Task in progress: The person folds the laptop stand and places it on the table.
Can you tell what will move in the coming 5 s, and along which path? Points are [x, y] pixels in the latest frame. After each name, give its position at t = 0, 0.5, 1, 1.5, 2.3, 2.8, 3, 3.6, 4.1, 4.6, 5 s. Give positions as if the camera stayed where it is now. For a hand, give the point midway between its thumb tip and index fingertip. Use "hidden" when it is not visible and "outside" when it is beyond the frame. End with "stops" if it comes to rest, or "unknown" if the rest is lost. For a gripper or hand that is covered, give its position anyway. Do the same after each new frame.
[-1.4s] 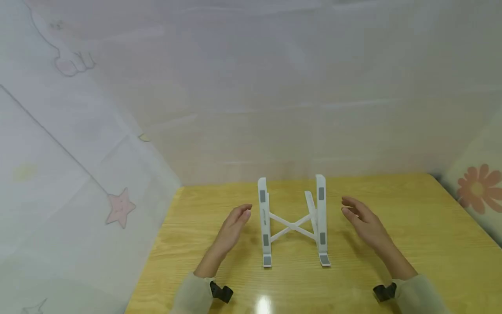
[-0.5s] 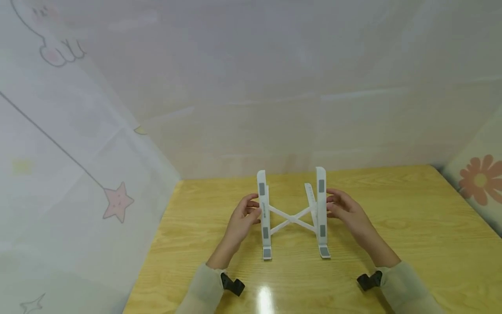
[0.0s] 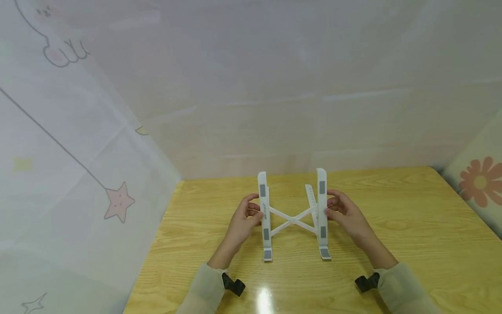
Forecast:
left hand: [255, 204] [256, 205] [255, 204] [258, 205] [264, 206] [266, 206] [267, 206] [268, 207] stops
right hand: [318, 201] [318, 200] [318, 200] [317, 201] [314, 203] [313, 204] stops

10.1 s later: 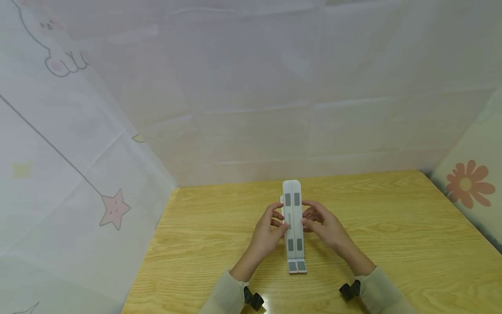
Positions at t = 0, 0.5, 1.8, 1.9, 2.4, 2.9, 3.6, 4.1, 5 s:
left hand: [280, 215] [281, 227] [302, 279] [302, 282] [301, 283] [296, 276] [296, 275] [296, 275] [290, 278]
right hand: [295, 211] [301, 201] [295, 184] [293, 184] [288, 181] [285, 183] [287, 183] [290, 182] [297, 182]

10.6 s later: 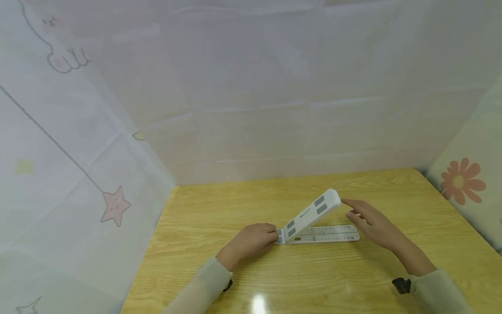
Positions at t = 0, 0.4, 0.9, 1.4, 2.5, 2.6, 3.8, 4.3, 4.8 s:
left hand: [270, 242] [270, 242] [270, 241] [270, 241] [269, 223] [269, 222] [271, 213] stops
right hand: [337, 207] [339, 233] [340, 236] [341, 236] [337, 253] [337, 254] [330, 269] [325, 274] [331, 277]

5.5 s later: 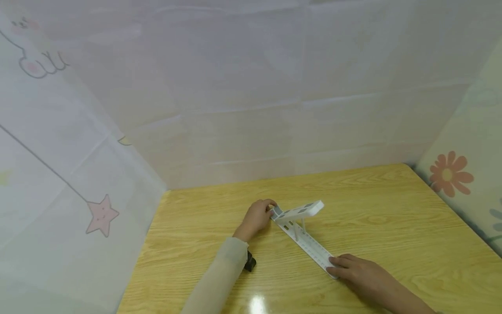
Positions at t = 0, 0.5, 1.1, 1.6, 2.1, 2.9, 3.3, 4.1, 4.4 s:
left hand: [268, 209] [275, 204] [276, 199] [275, 197] [275, 197] [277, 205] [281, 205] stops
right hand: [327, 275] [325, 273] [311, 273] [305, 272] [303, 271] [303, 273] [306, 261] [309, 224] [306, 217]

